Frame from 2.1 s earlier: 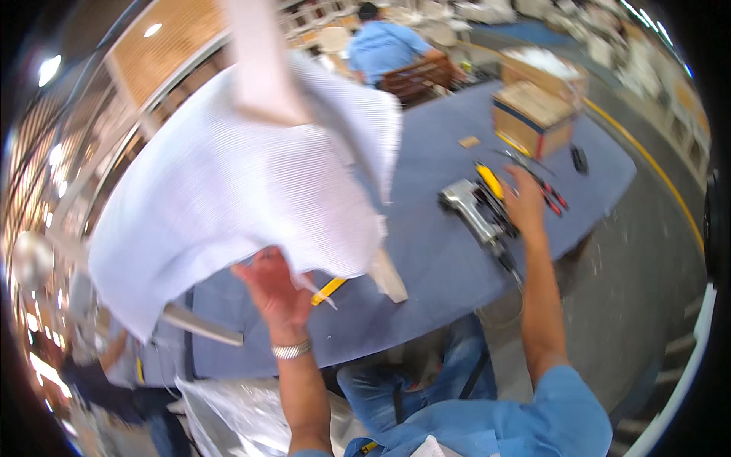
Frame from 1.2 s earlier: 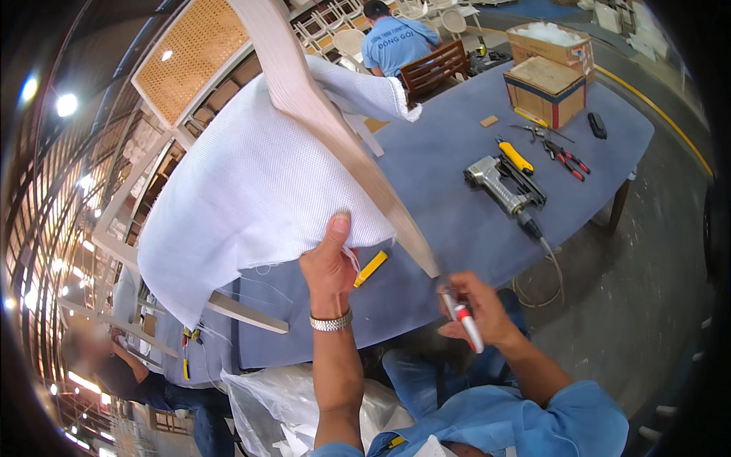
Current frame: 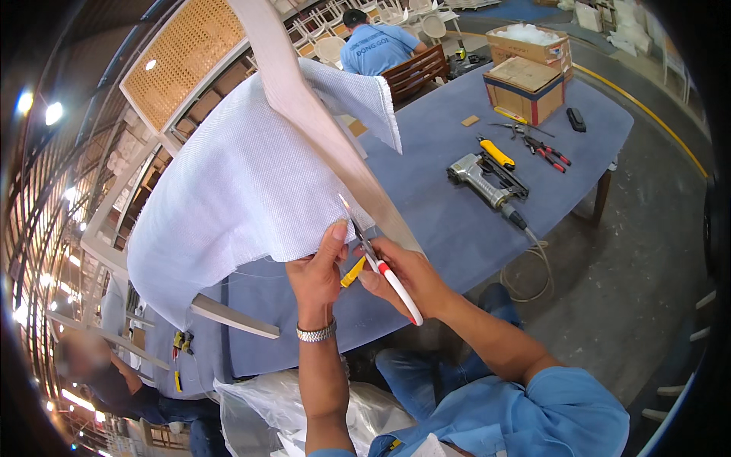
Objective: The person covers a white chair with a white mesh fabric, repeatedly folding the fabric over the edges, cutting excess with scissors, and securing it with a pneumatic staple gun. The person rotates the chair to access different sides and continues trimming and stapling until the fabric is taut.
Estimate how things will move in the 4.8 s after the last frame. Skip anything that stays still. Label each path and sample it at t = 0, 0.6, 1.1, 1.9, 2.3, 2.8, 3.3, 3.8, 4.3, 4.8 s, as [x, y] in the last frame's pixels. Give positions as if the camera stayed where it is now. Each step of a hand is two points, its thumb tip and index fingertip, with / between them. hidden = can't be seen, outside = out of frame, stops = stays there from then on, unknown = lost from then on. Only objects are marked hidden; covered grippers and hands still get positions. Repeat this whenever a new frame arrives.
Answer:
white mesh fabric: [246, 189] [239, 184] [233, 188] [229, 184] [226, 182] [225, 185] [225, 186] [232, 185] [244, 184] [244, 184]
red and white scissors: [377, 263] [363, 238] [347, 231] [336, 217] [320, 213] [316, 194] [327, 192] [358, 217] [532, 176] [519, 172]
small white fabric scrap: hidden hidden hidden [341, 205] [341, 205] hidden hidden hidden [339, 188] [400, 359]
left hand: [338, 226]/[334, 221] [325, 229]/[323, 223] [313, 236]/[312, 229] [293, 238]/[295, 226] [284, 240]/[281, 221] [278, 241]/[276, 224] [288, 238]/[287, 224] [301, 234]/[297, 219] [351, 185]/[348, 178] [411, 357]/[399, 343]
right hand: [361, 281]/[367, 258] [332, 251]/[341, 233] [320, 239]/[332, 236] [299, 204]/[308, 225] [292, 197]/[299, 228] [280, 187]/[300, 213] [274, 184]/[302, 201] [328, 212]/[331, 219] [521, 177]/[525, 156] [455, 182]/[452, 173]

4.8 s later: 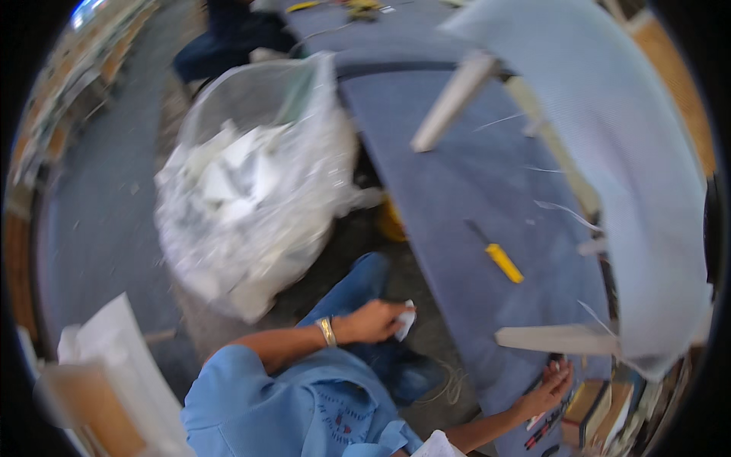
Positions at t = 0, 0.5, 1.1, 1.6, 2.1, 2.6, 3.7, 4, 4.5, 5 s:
white wooden chair with cane back: [623, 183] [623, 183] [665, 179] [673, 189] [661, 192] stops
white mesh fabric: [623, 171] [623, 171] [627, 180] [627, 195] [634, 203] [628, 201] [625, 184] [621, 178] [626, 191] [617, 177]
left hand: [402, 325]/[416, 309] [280, 169]/[273, 144] unknown
right hand: [566, 373]/[569, 364] [573, 357]/[585, 354] [598, 308]/[622, 330] [616, 346]/[633, 350] [664, 332]/[673, 335] [665, 325]/[674, 320] [654, 322]/[671, 301] [651, 321]/[667, 300] [652, 322]/[666, 302] [653, 325]/[666, 307]

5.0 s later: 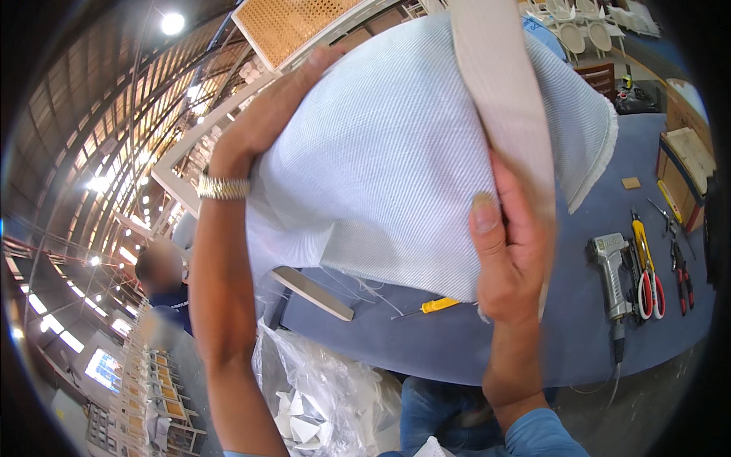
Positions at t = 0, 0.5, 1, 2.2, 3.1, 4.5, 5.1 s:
white mesh fabric: [371, 171] [417, 179] [429, 176] [426, 186] [433, 170] [370, 130] [331, 166]
left hand: [322, 52]/[329, 45] [426, 101]/[407, 29] [456, 121]/[425, 25] [473, 181]/[416, 25] [456, 214]/[398, 31] [459, 168]/[423, 31] [472, 159]/[423, 29]
right hand: [481, 205]/[478, 147] [473, 210]/[463, 149] [461, 207]/[427, 139] [456, 229]/[458, 215] [471, 220]/[460, 185] [479, 137]/[465, 125] [581, 306]/[588, 283]

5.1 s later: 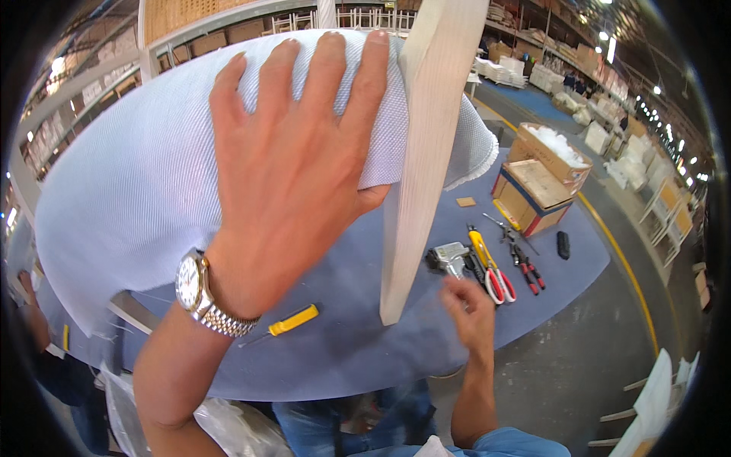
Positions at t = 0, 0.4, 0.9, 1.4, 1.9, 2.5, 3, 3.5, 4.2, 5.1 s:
white mesh fabric: [211, 160] [195, 173] [192, 177] [189, 172] [338, 130] [353, 136] [351, 131] [360, 142] [326, 158] [318, 147]
pneumatic staple gun: [455, 265] [455, 261] [514, 263] [497, 279] [315, 333] [312, 288] [329, 273] [319, 278] [313, 241] [315, 236]
left hand: [359, 172]/[386, 42] [386, 165]/[400, 46] [382, 172]/[390, 46] [381, 175]/[400, 47] [327, 165]/[399, 44] [337, 164]/[416, 46] [340, 162]/[404, 48] [337, 176]/[415, 58] [421, 155]/[401, 84] [422, 161]/[407, 73]
right hand: [440, 303]/[443, 284] [457, 283]/[465, 259] [484, 285]/[501, 256] [467, 302]/[484, 245] [358, 323]/[328, 302] [358, 265]/[337, 231] [372, 256]/[355, 222] [362, 273]/[347, 234] [352, 256]/[349, 212] [355, 248]/[351, 208]

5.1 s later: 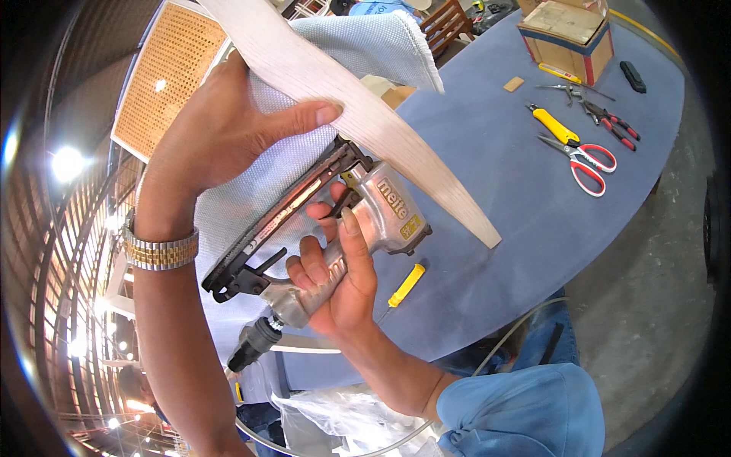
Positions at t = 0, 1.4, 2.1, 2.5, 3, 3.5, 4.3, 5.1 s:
white wooden chair with cane back: [257, 131] [257, 131] [299, 186] [293, 190] [257, 177] [232, 187] [253, 180] [253, 180]
white mesh fabric: [257, 177] [265, 200] [281, 211] [268, 205] [262, 190] [251, 209] [259, 190] [265, 188]
red and white scissors: [580, 160] [580, 160] [580, 160] [580, 160] [580, 160] [593, 153] [616, 168] [515, 230]
pneumatic staple gun: [320, 228] [544, 135] [542, 198] stops
left hand: [334, 117]/[284, 57] [375, 136]/[295, 80] [254, 324]/[255, 322] [252, 296]/[256, 296] [283, 345]/[277, 351] [319, 335]/[306, 323] [276, 402]/[279, 387] [229, 349]/[176, 344]
right hand: [355, 219]/[339, 186] [542, 166]/[541, 134] [410, 159]/[433, 129] [372, 144]/[394, 117] [384, 111]/[395, 86] [544, 148]/[544, 130] [612, 175]/[612, 156] [500, 236]/[497, 220]

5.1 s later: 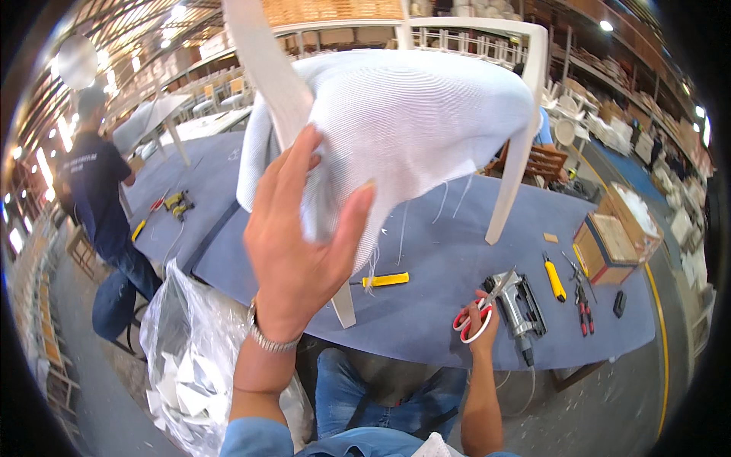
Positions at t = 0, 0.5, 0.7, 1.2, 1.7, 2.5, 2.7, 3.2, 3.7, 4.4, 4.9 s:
white mesh fabric: [394, 126] [404, 125] [414, 123] [404, 130] [369, 160] [364, 148] [355, 150] [359, 148] [394, 135] [429, 106] [438, 97]
red and white scissors: [480, 312] [481, 309] [482, 312] [449, 316] [360, 343] [331, 320] [335, 321] [333, 303] [347, 290] [388, 265] [393, 253]
left hand: [353, 190]/[306, 131] [379, 191]/[332, 150] [371, 199]/[343, 159] [352, 237]/[348, 211] [317, 282]/[313, 269] [304, 279]/[306, 264] [306, 282]/[308, 264] [305, 285]/[311, 260] [323, 265]/[339, 241] [338, 227]/[329, 196] [373, 222]/[385, 180]
right hand: [472, 306]/[477, 295] [471, 306]/[474, 295] [473, 307]/[477, 296] [439, 309]/[443, 290] [340, 349]/[343, 309] [305, 334]/[325, 295] [311, 335]/[331, 303] [302, 325]/[335, 289] [317, 299]/[354, 266] [361, 265]/[398, 247] [362, 259]/[425, 235]

